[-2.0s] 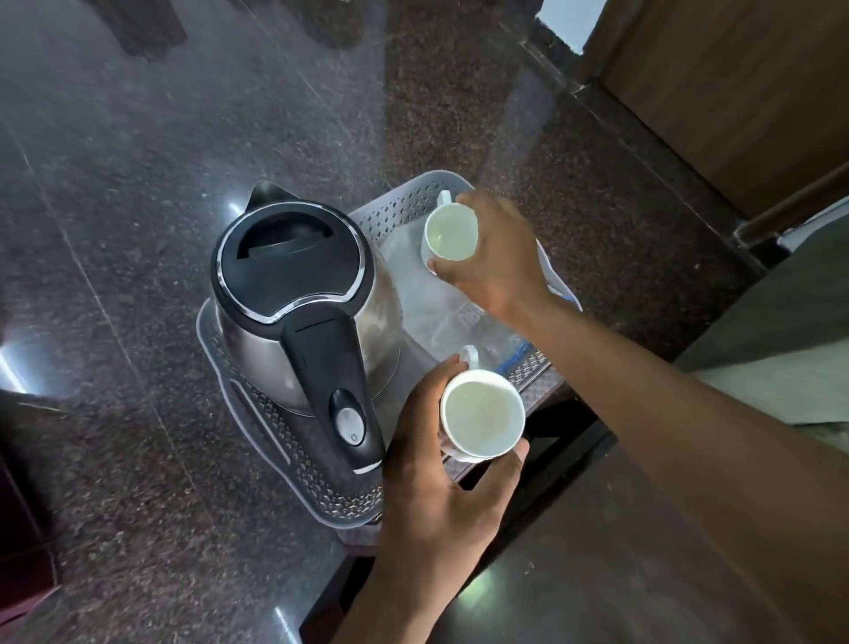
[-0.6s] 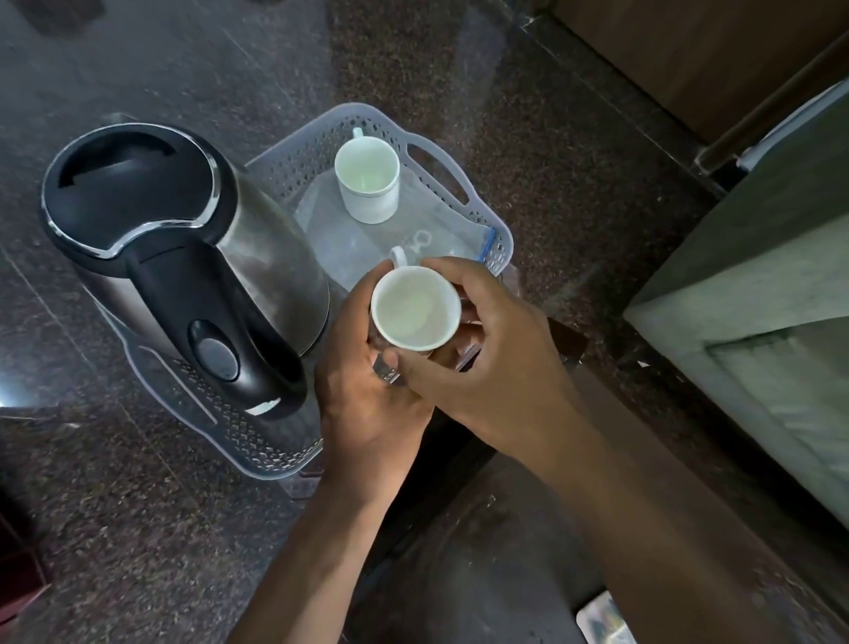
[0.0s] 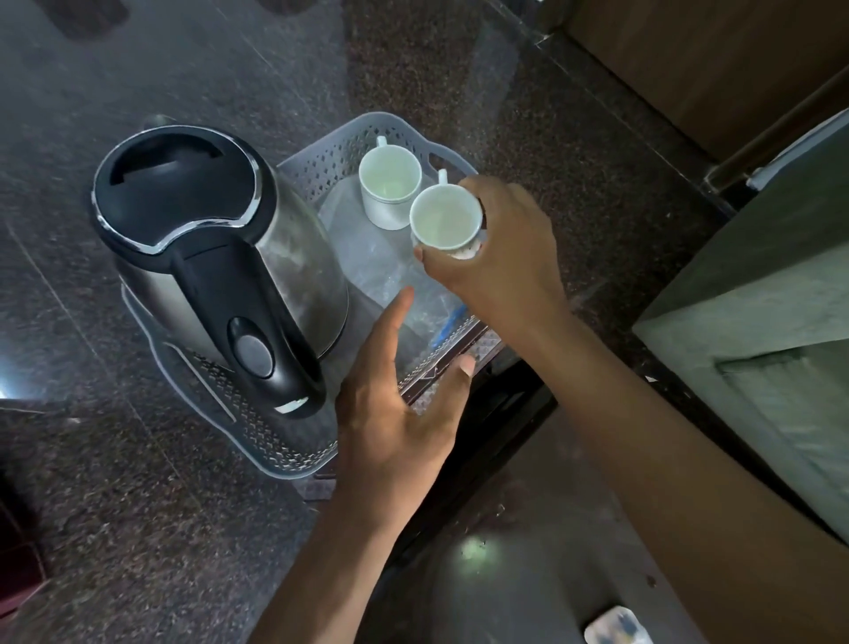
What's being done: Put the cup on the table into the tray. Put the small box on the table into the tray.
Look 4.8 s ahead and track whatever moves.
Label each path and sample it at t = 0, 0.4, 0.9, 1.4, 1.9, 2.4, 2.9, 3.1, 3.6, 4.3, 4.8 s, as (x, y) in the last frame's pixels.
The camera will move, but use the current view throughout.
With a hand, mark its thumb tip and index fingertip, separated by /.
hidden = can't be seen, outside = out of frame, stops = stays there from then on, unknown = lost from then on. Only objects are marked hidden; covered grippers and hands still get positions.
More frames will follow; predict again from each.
left hand: (465, 359)/(410, 289) (453, 363)/(417, 304) (458, 361)/(421, 302) (595, 465)/(575, 406) outside outside outside outside outside outside (741, 637)/(717, 589)
right hand: (418, 250)/(457, 192) (418, 248)/(455, 205) (445, 249)/(481, 193) (679, 426)/(712, 366) outside outside outside outside outside outside outside

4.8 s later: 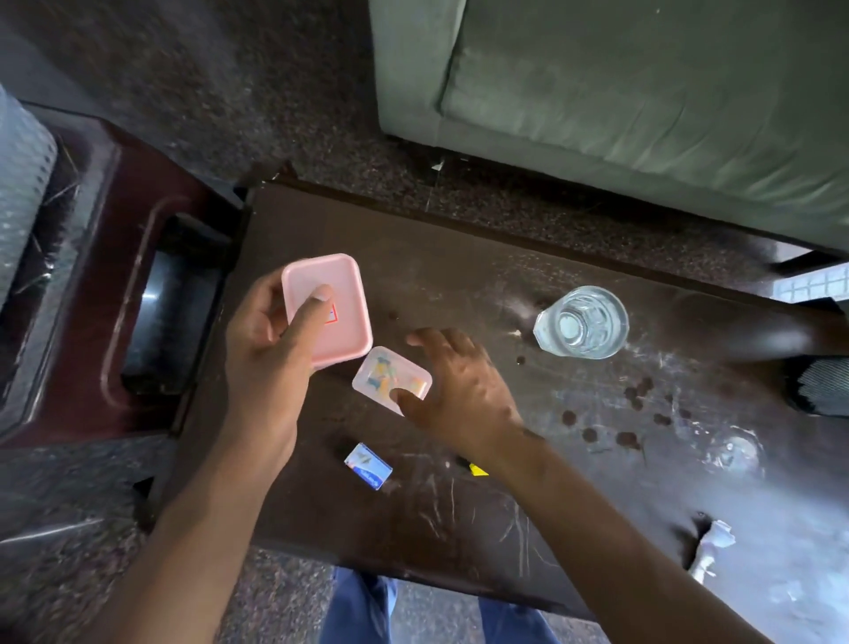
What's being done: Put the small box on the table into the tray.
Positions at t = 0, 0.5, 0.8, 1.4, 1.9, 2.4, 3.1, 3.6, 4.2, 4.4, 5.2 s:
small box with pink lid: (326, 309) (260, 317) (219, 315) outside outside outside outside outside outside outside outside
small box with pink lid: (391, 380) (367, 372) (364, 333) (143, 254) outside outside outside stops
left hand: (324, 294)/(316, 274) (263, 302)/(263, 283) (224, 299)/(227, 282) outside outside outside outside outside outside outside outside
right hand: (394, 394)/(408, 335) (358, 388)/(372, 339) (347, 355)/(365, 310) (165, 287)/(163, 197) outside outside outside outside outside outside outside

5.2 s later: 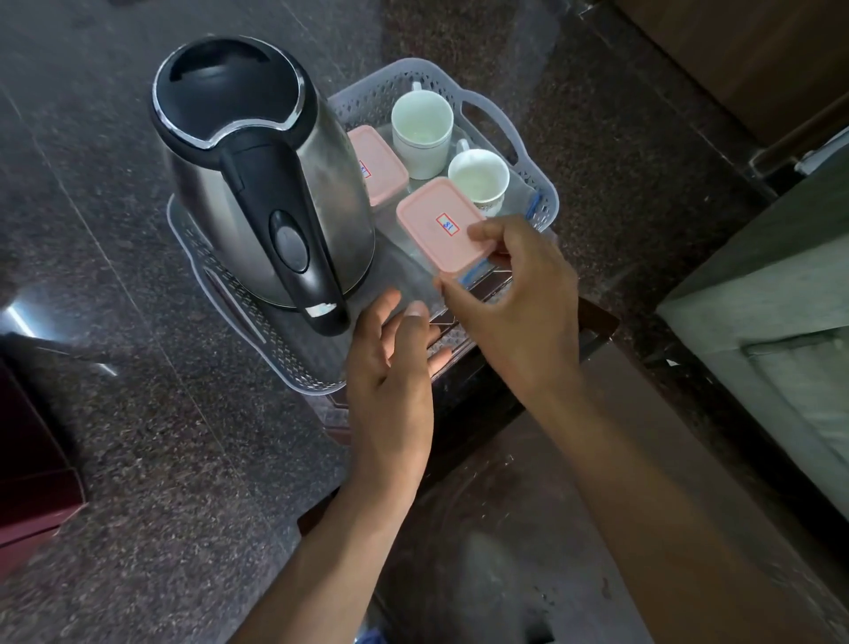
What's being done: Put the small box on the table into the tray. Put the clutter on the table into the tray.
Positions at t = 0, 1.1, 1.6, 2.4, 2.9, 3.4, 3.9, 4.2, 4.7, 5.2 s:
small box with pink lid: (446, 227) (408, 216) stops
crumpled white paper: hidden hidden hidden outside outside outside outside outside outside (659, 630)
left hand: (408, 307)/(403, 283) (420, 332)/(424, 308) (632, 581)/(651, 540) outside outside outside outside outside outside (642, 615)/(668, 624)
right hand: (442, 282)/(477, 238) (469, 282)/(482, 261) (665, 625)/(668, 589) outside outside outside outside outside outside outside

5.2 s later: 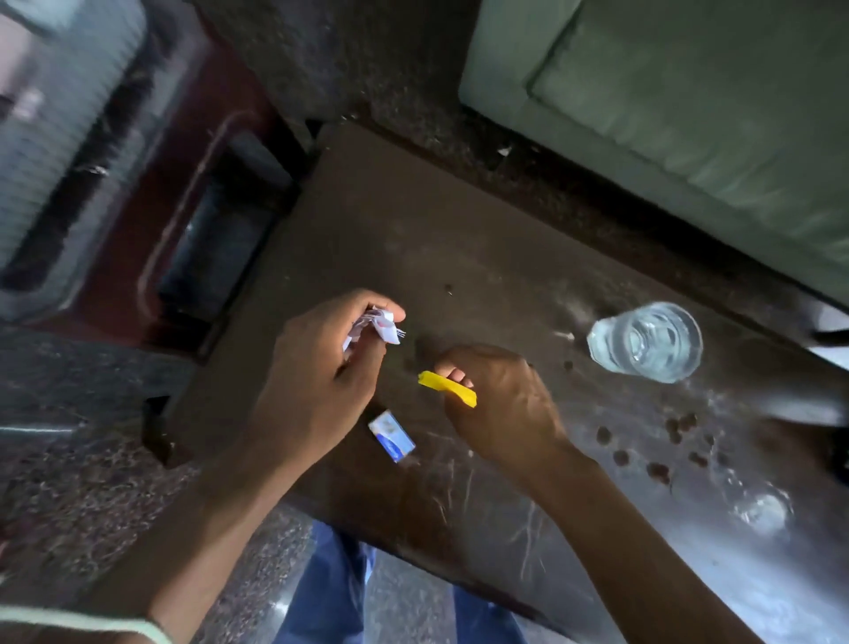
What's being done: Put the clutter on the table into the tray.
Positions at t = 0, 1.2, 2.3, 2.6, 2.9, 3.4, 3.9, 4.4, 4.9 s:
crumpled white paper: (377, 327) (21, 114) (19, 114) (22, 107) outside outside (12, 25) (10, 47) (10, 47)
yellow plastic strip: (447, 388) outside (46, 86) (25, 66) (5, 42) stops
left hand: (374, 328)/(396, 321) outside/(2, 90) outside/(2, 108) outside/(1, 93) outside (5, 90)/outside (1, 107)/outside (18, 115)/(13, 80) (23, 116)/(44, 96)
right hand: (458, 398)/(438, 378) outside (11, 53)/(23, 71) outside outside outside outside outside outside

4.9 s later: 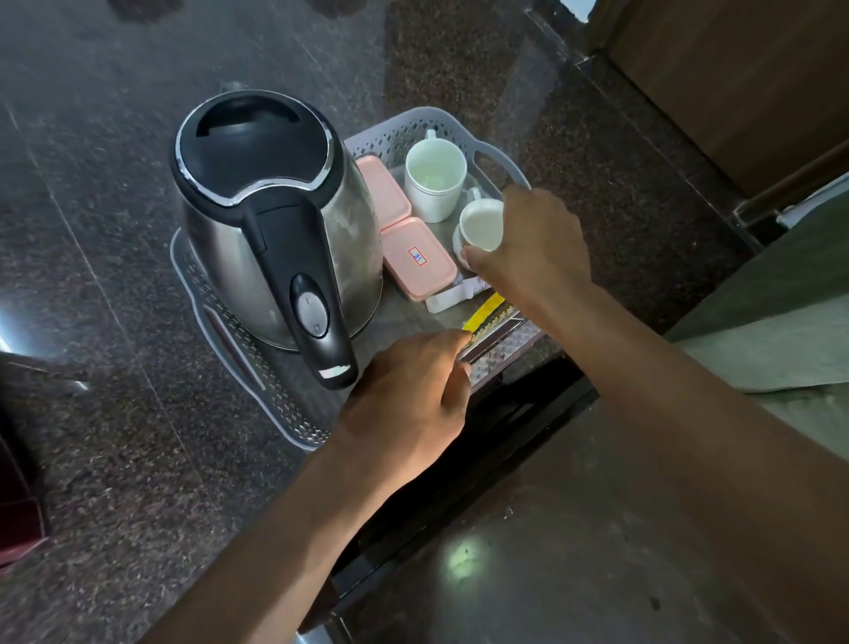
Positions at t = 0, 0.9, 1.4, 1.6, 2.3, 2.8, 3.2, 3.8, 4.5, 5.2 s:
white patterned cup: (480, 230) (467, 216) (472, 219) (473, 220) stops
small blue and white packet: hidden hidden hidden hidden outside outside outside outside (506, 410) (545, 281)
left hand: (458, 361)/(465, 337) (452, 359)/(462, 335) (445, 368)/(459, 344) (447, 370)/(462, 345) (511, 444)/(530, 389) outside outside outside (509, 470)/(510, 372) (495, 312)/(452, 300)
right hand: (459, 244)/(503, 205) (437, 203)/(496, 172) (421, 186)/(451, 147) (419, 184)/(450, 137) (540, 281)/(539, 230) outside outside outside (509, 441)/(522, 409) (526, 281)/(525, 271)

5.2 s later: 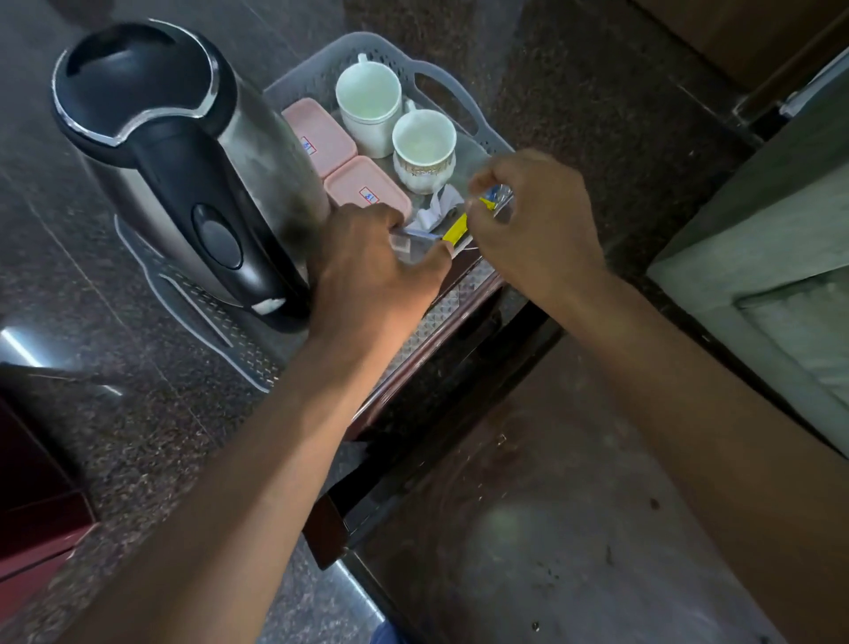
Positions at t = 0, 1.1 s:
left hand: (445, 236)/(405, 233) (423, 241)/(378, 219)
right hand: (474, 199)/(475, 190) (485, 209)/(495, 192)

